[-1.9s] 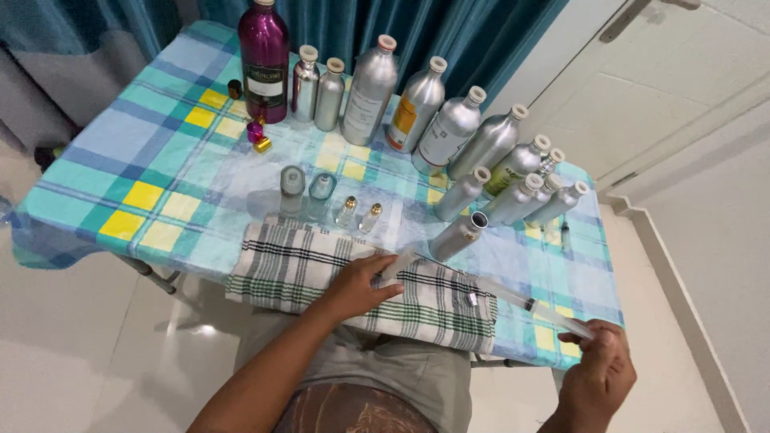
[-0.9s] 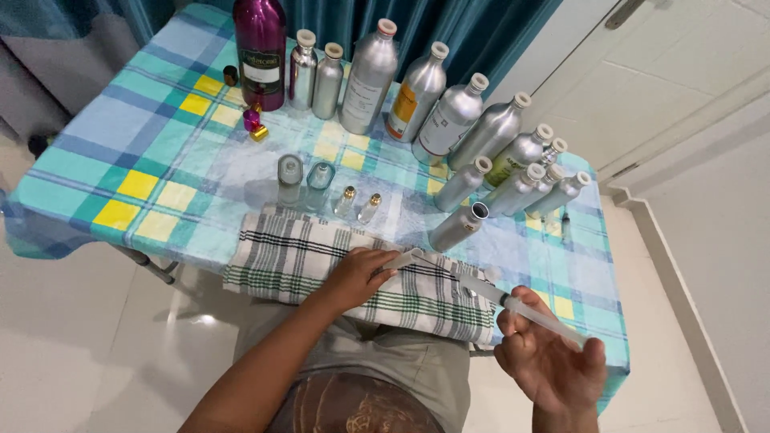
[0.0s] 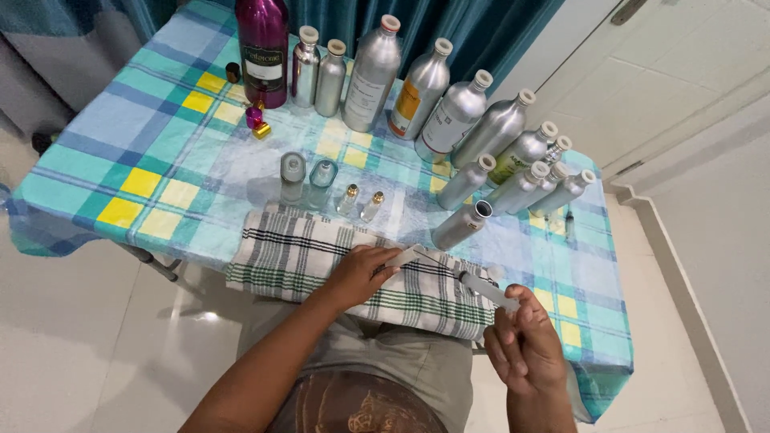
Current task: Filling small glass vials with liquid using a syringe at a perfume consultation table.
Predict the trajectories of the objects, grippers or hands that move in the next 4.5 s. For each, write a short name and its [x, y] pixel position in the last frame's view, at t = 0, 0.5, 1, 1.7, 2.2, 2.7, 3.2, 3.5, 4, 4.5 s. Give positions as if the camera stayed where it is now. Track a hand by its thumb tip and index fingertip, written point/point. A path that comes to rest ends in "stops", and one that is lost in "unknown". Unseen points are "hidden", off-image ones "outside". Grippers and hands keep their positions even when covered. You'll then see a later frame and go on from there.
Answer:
large plastic syringe with needle: [488, 290] [584, 256] [538, 220] [489, 199] [495, 200] [500, 198] [520, 192] [584, 271] [514, 288] [500, 285]
left hand: [396, 271]/[403, 249] [397, 269]/[401, 251] [371, 262]/[393, 236] [492, 213]/[501, 193] [497, 211]/[502, 198] [509, 215]/[511, 197] [508, 212]/[518, 170] [402, 218]/[406, 199] [403, 268]/[407, 248] [401, 270]/[406, 249]
right hand: [528, 310]/[510, 295] [643, 277]/[614, 261] [566, 221]/[554, 208] [490, 195]/[499, 213] [497, 194]/[512, 213] [510, 189]/[526, 211] [542, 189]/[549, 212] [675, 303]/[637, 322] [593, 319]/[570, 337] [603, 320]/[515, 279]

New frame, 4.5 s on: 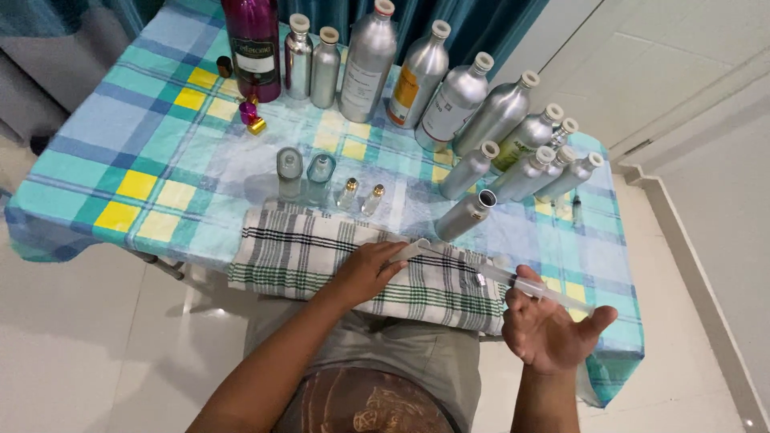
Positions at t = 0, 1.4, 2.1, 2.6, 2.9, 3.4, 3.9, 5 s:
large plastic syringe with needle: [505, 278] [510, 277] [457, 271] [449, 265] [452, 267] stops
clear measuring cylinder: [408, 251] [404, 249] [404, 248] [403, 212] [411, 197] [407, 203] stops
left hand: [404, 264]/[409, 242] [402, 260]/[407, 242] [406, 261]/[406, 245] [409, 229]/[405, 216] [418, 211]/[408, 199] [410, 221]/[404, 204] [403, 225]/[405, 206] [301, 198]/[290, 146]
right hand: [614, 310]/[521, 271] [567, 291]/[540, 293] [456, 295]/[457, 260] [445, 279]/[451, 261] stops

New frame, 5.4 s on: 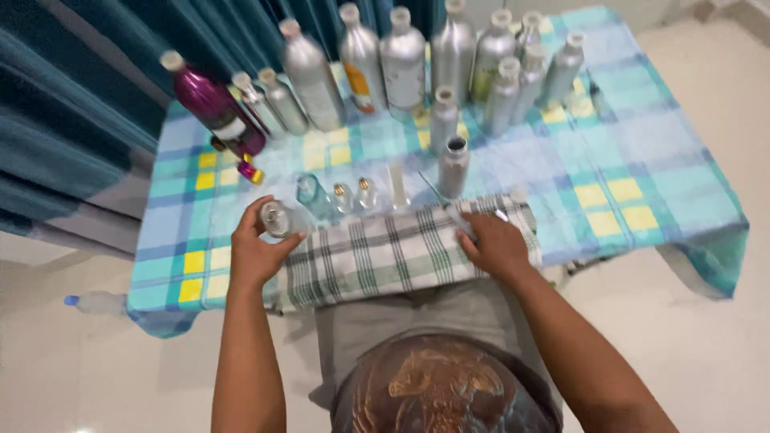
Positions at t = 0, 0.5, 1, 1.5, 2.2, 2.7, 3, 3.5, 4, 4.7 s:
large plastic syringe with needle: [461, 223] [459, 222] [473, 214] [475, 163] [391, 139] [383, 140] [382, 142] [382, 138] [391, 134] [391, 127]
grey glass perfume bottle: [280, 220] [355, 237] stops
left hand: [304, 239]/[270, 198] [374, 258]/[356, 217] [374, 257]/[353, 226] [370, 258]/[350, 223] [387, 157]/[375, 117] [393, 147]/[387, 128] [390, 148]/[381, 134] [391, 146]/[382, 134] [400, 147]/[389, 133] [401, 147]/[384, 122]
right hand: [460, 234]/[464, 215] [460, 237]/[463, 217] [481, 223]/[487, 216] [506, 160]/[509, 149] [393, 127]/[392, 113] [382, 135]/[380, 129] [381, 134]/[380, 128] [381, 128]/[380, 118] [384, 115]/[385, 107] [386, 112]/[389, 74]

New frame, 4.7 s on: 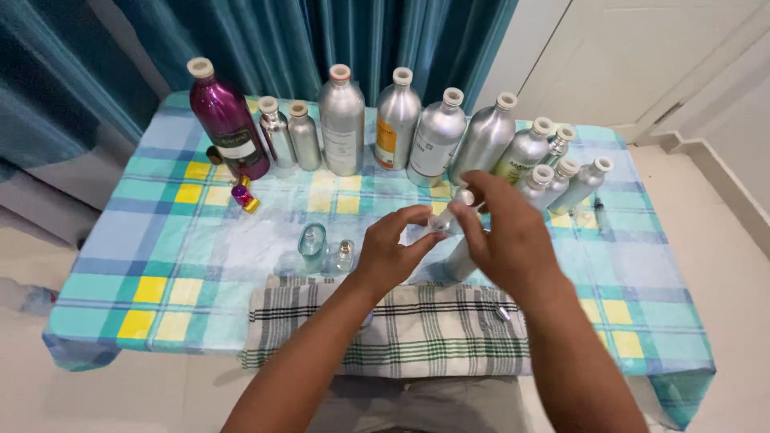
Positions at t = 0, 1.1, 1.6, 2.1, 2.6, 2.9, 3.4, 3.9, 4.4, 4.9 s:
large plastic syringe with needle: [443, 221] [511, 332] [442, 322] [414, 329] [427, 337] [424, 337] [432, 341] [485, 328] [496, 237] [425, 223]
left hand: [441, 237]/[431, 209] [366, 346]/[354, 286] [369, 345]/[360, 292] [369, 344]/[362, 292] [369, 343]/[362, 292] [368, 343]/[361, 292] [369, 344]/[362, 293] [370, 343]/[362, 292] [357, 338]/[341, 276] [415, 250]/[411, 210]
right hand: [448, 211]/[463, 174] [577, 317]/[557, 342] [452, 325]/[482, 316] [432, 344]/[466, 320] [450, 366]/[483, 332] [448, 360]/[478, 349] [460, 357]/[467, 353] [513, 325]/[528, 324] [515, 243]/[540, 234] [417, 225]/[421, 206]

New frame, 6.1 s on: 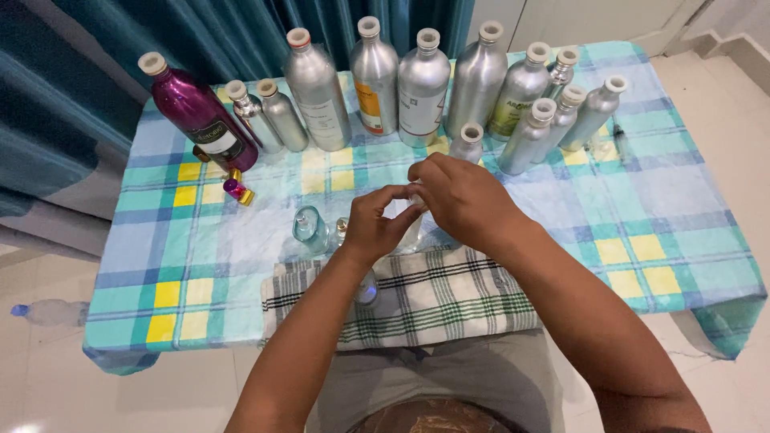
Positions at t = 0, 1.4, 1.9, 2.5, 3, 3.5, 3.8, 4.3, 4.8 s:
large plastic syringe with needle: [416, 195] [442, 193] [525, 274] [508, 290] [438, 290] [431, 300] [414, 301] [402, 313] [402, 323]
left hand: [422, 206]/[418, 194] [397, 230]/[383, 192] [377, 316]/[357, 261] [378, 315]/[363, 265] stops
right hand: [415, 188]/[419, 182] [462, 182]/[473, 160] [655, 288]/[671, 273] [637, 284]/[645, 272] [486, 308]/[458, 266] [486, 302]/[461, 303] [470, 310]/[456, 306] [461, 340]/[439, 329] [435, 346]/[437, 353]

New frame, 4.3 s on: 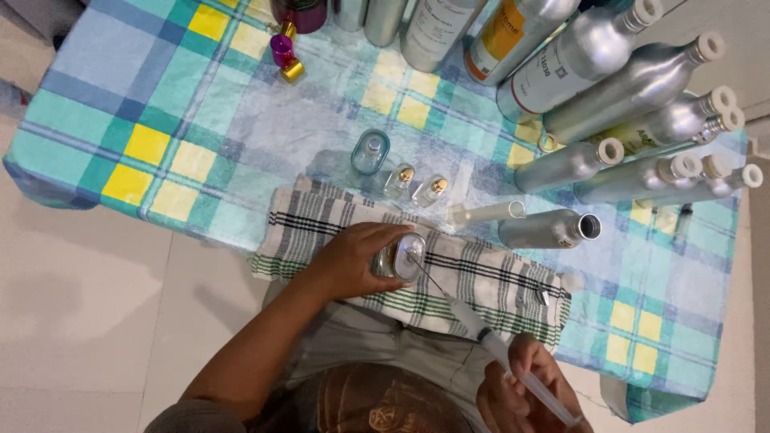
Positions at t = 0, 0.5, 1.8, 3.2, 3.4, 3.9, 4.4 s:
large plastic syringe with needle: [485, 334] [478, 344] [627, 271] [540, 203] [547, 200] [557, 205] [569, 213]
grey glass perfume bottle: [402, 256] [403, 258] [401, 255] [424, 267] stops
left hand: [404, 288]/[412, 229] [402, 288]/[412, 230] [408, 287]/[410, 225] [540, 218]/[561, 198] [548, 214]/[559, 205] [546, 219]/[563, 209] [546, 221]/[569, 202]
right hand: [577, 420]/[522, 372] [529, 403]/[506, 394] [680, 309]/[659, 289] [531, 205]/[548, 203] [538, 202]/[554, 201] [560, 199]/[573, 198] [607, 193]/[624, 199]

